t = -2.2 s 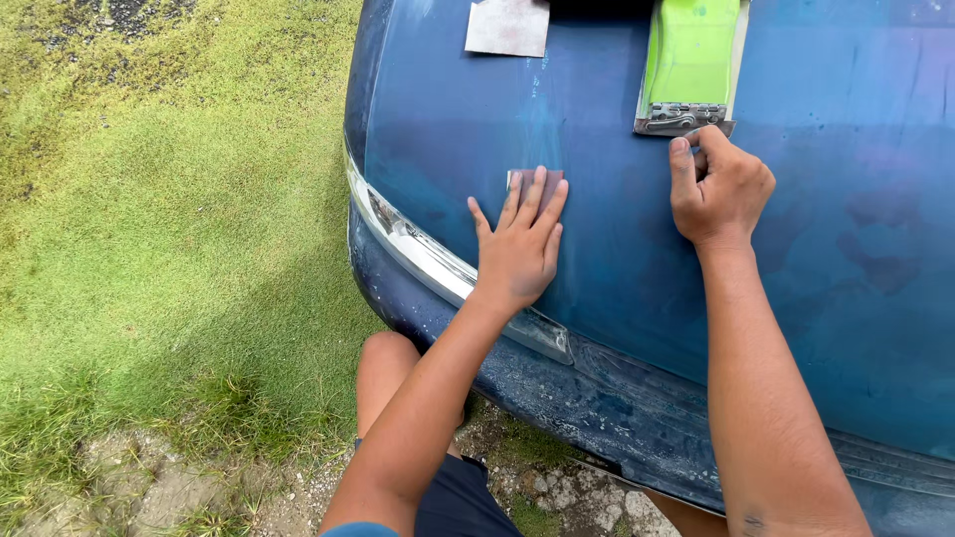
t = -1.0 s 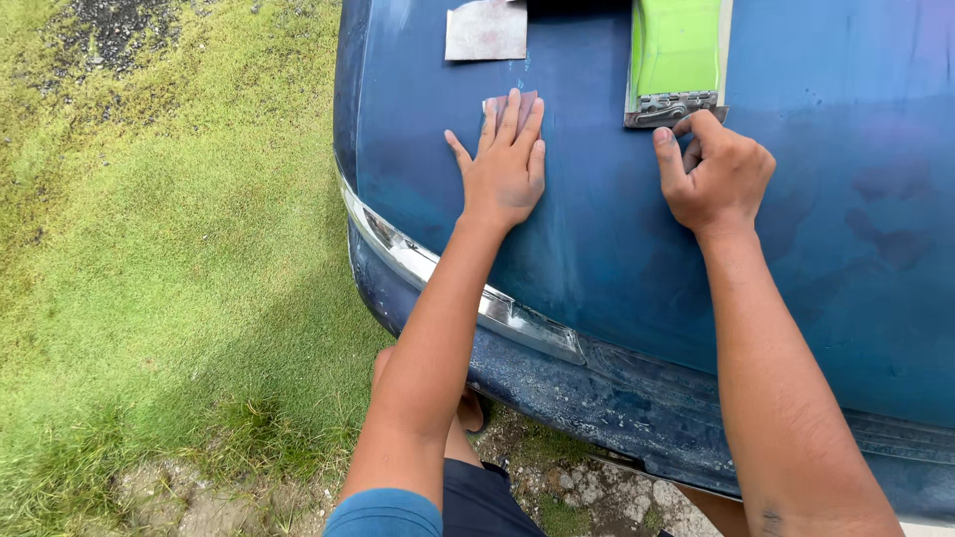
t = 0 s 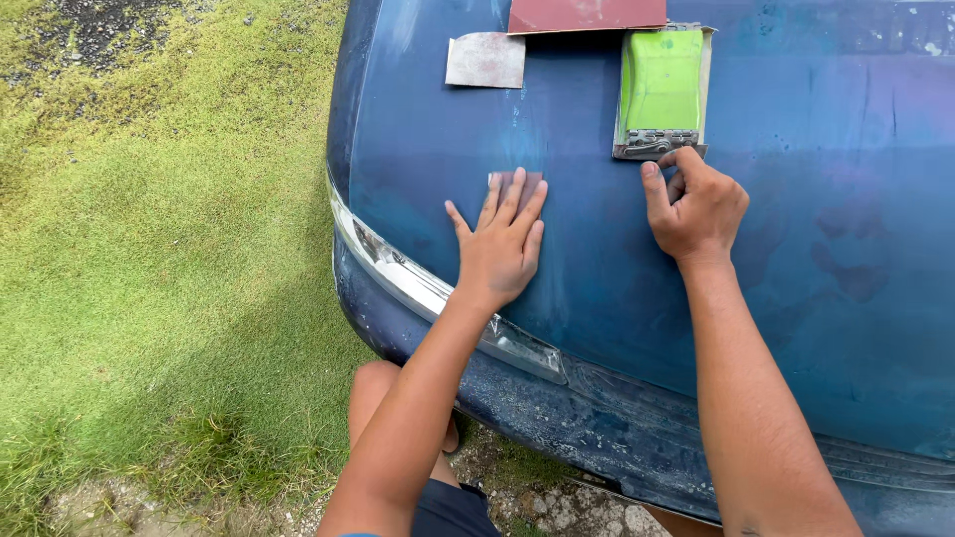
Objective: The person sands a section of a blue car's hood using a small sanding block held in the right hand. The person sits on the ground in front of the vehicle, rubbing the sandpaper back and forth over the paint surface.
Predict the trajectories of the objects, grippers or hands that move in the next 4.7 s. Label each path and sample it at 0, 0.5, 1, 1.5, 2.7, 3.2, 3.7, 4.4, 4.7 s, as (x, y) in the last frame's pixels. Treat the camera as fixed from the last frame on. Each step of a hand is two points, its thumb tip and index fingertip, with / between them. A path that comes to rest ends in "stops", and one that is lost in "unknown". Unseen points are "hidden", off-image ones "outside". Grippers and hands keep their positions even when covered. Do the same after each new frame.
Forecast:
small folded maroon sandpaper pad: (515, 197) (515, 213) (517, 257) (523, 265) (519, 248) (531, 261) (520, 214) (528, 257) (523, 163)
left hand: (539, 222)/(545, 183) (542, 238)/(546, 199) (540, 285)/(549, 244) (551, 295)/(555, 253) (538, 273)/(550, 238) (553, 288)/(551, 243) (544, 239)/(538, 195) (547, 287)/(552, 249) (547, 182)/(550, 150)

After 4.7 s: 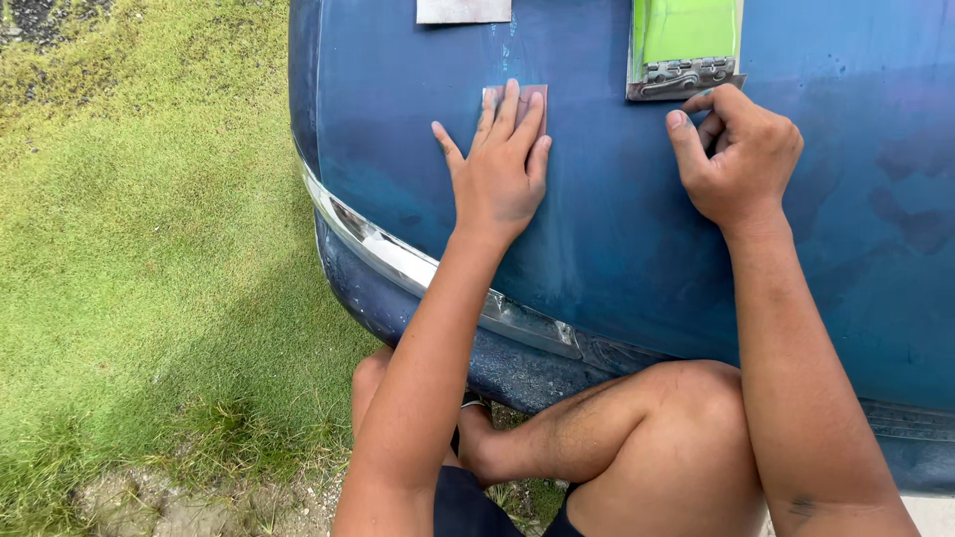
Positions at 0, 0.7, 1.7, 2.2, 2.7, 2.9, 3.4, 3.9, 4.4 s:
small folded maroon sandpaper pad: (513, 115) (516, 178) (514, 107) (516, 94) (515, 116) (516, 126) (517, 120) (513, 96) (515, 91)
left hand: (543, 136)/(545, 97) (546, 208)/(543, 166) (541, 131)/(547, 89) (542, 113)/(551, 78) (543, 138)/(551, 106) (544, 152)/(554, 120) (546, 147)/(555, 113) (541, 122)/(551, 90) (539, 117)/(554, 87)
right hand: (680, 114)/(690, 123) (681, 113)/(691, 125) (678, 117)/(690, 129) (677, 118)/(688, 129) (682, 118)/(692, 128) (685, 111)/(696, 128) (690, 111)/(699, 132) stops

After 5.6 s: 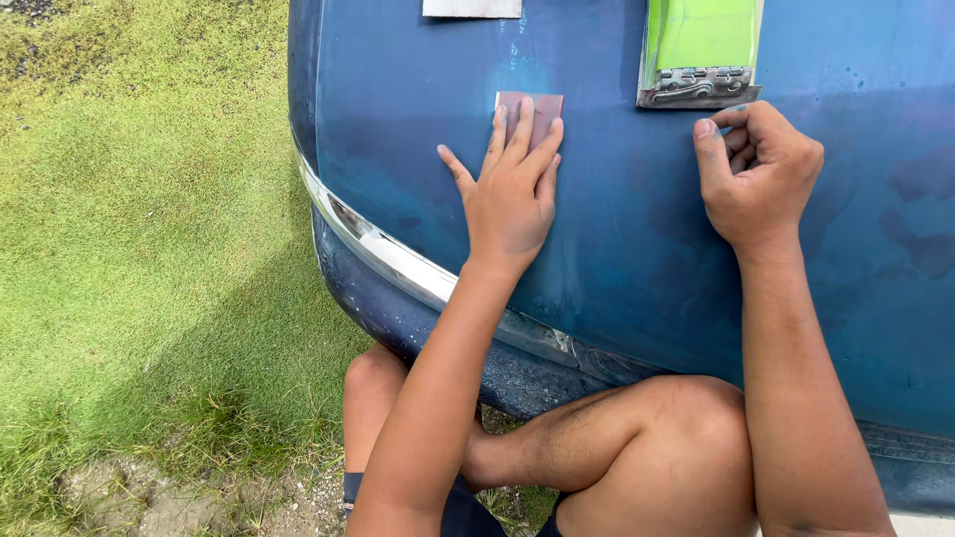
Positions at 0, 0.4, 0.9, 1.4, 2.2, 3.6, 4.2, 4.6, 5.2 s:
small folded maroon sandpaper pad: (527, 125) (523, 128) (534, 211) (523, 243) (372, 238) (483, 244) (487, 183) (511, 248) (499, 233)
left hand: (554, 157)/(565, 126) (549, 158)/(560, 127) (554, 245)/(568, 217) (554, 290)/(555, 250) (378, 271)/(351, 229) (509, 249)/(499, 236) (530, 189)/(495, 145) (546, 245)/(513, 206) (533, 227)/(491, 186)
right hand: (705, 121)/(713, 141) (704, 124)/(712, 141) (731, 118)/(707, 138) (726, 118)/(710, 141) (731, 118)/(714, 139) (737, 114)/(714, 134) (746, 106)/(713, 134) stops

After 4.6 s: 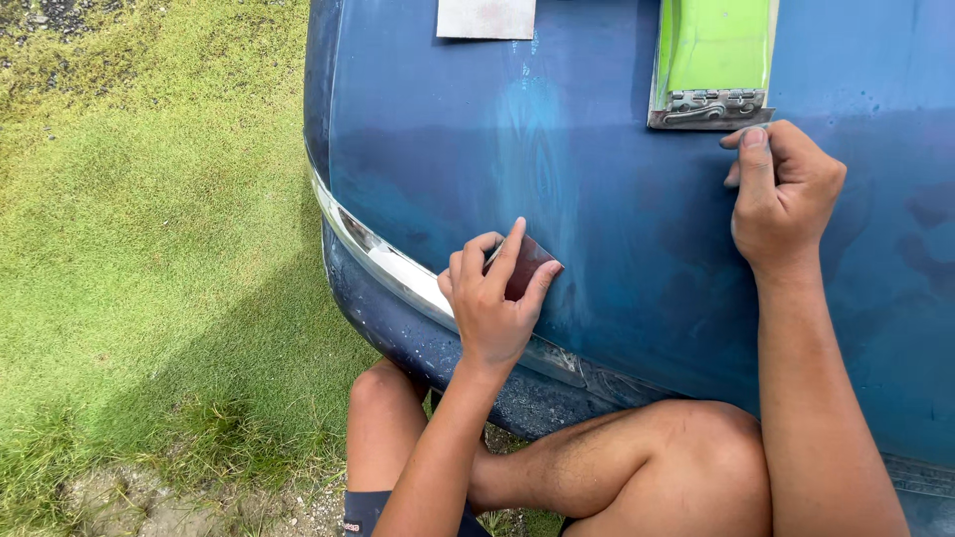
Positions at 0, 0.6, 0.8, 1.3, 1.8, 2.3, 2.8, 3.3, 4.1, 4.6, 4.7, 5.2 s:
small folded maroon sandpaper pad: (519, 265) (508, 250) (495, 157) (488, 153) (497, 131) (502, 125) (505, 136) (505, 133) (515, 189) (517, 186) (513, 139) (514, 144)
left hand: (555, 263)/(522, 223) (542, 245)/(500, 204) (532, 155)/(492, 108) (526, 153)/(486, 107) (539, 132)/(496, 83) (540, 124)/(499, 80) (543, 135)/(501, 89) (544, 135)/(496, 92) (557, 188)/(512, 142) (553, 186)/(511, 139) (552, 142)/(515, 94) (553, 147)/(514, 99)

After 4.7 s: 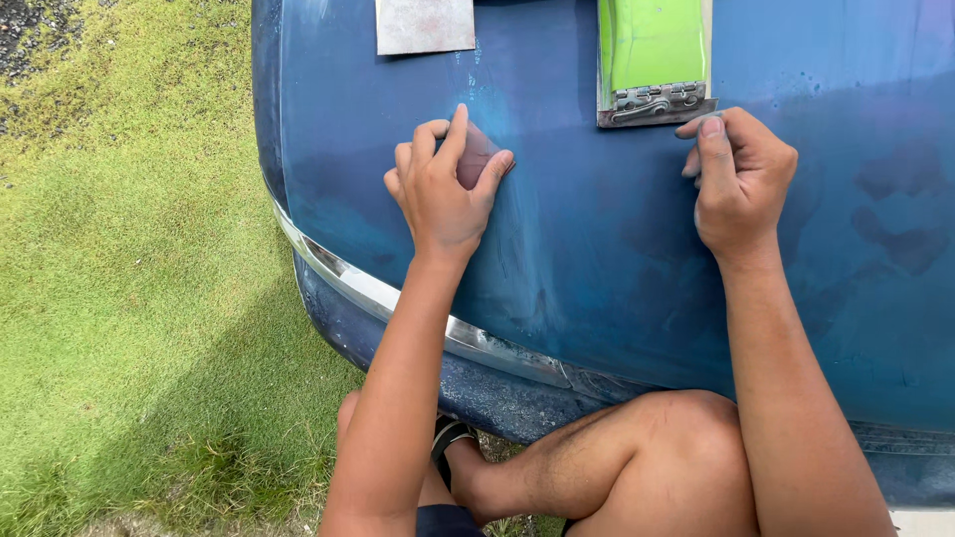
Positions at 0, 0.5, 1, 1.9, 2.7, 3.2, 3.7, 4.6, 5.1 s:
small folded maroon sandpaper pad: (470, 155) (471, 160) (469, 157) (472, 195) (475, 225) (473, 220) (456, 195) (460, 139) (459, 159)
left hand: (509, 154)/(466, 110) (510, 159)/(466, 115) (506, 152)/(462, 114) (507, 190)/(466, 150) (513, 223)/(464, 187) (507, 212)/(455, 179) (490, 184)/(438, 152) (498, 133)/(448, 99) (497, 149)/(445, 115)
right hand: (715, 119)/(681, 145) (713, 123)/(681, 151) (718, 128)/(686, 151) (732, 129)/(685, 148) (643, 130)/(643, 139) (567, 151)/(562, 158) (559, 151)/(555, 157) (557, 148)/(560, 145) (556, 151)/(562, 139)

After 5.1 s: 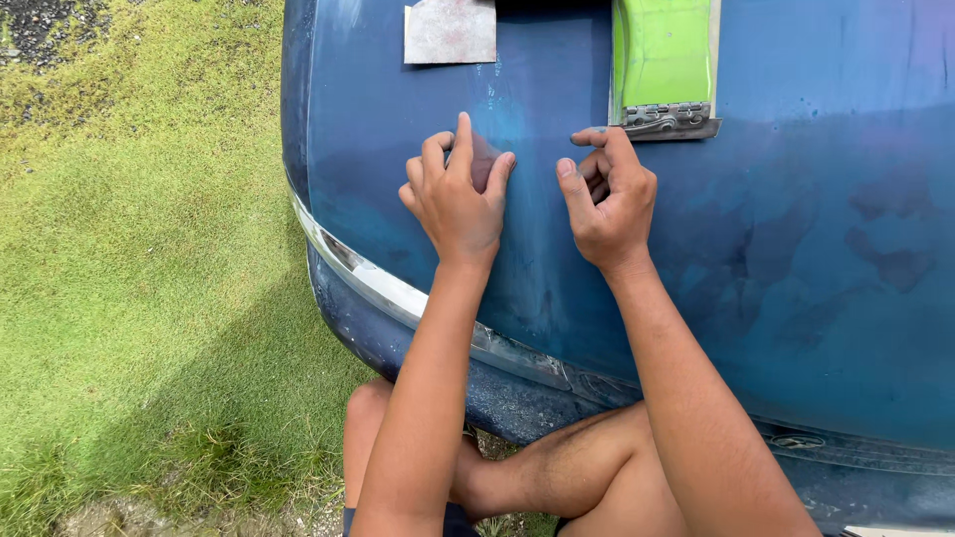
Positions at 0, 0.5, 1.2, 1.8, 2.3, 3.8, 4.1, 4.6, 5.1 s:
small folded maroon sandpaper pad: (473, 161) (479, 184) (511, 273) (563, 251) (549, 239) (530, 154) (541, 227) (526, 224) (516, 188)
left hand: (509, 154)/(462, 120) (513, 178)/(468, 143) (509, 270)/(507, 237) (432, 350)/(436, 329) (420, 177)/(431, 159) (418, 154)/(433, 146) (414, 151)/(428, 147) (417, 155)/(430, 145) (408, 158)/(420, 142)
right hand: (566, 158)/(573, 147) (562, 169)/(566, 154) (520, 281)/(524, 243) (549, 243)/(568, 211) (518, 232)/(565, 208) (447, 216)/(497, 129) (481, 325)/(507, 222) (468, 335)/(490, 223) (463, 294)/(483, 184)

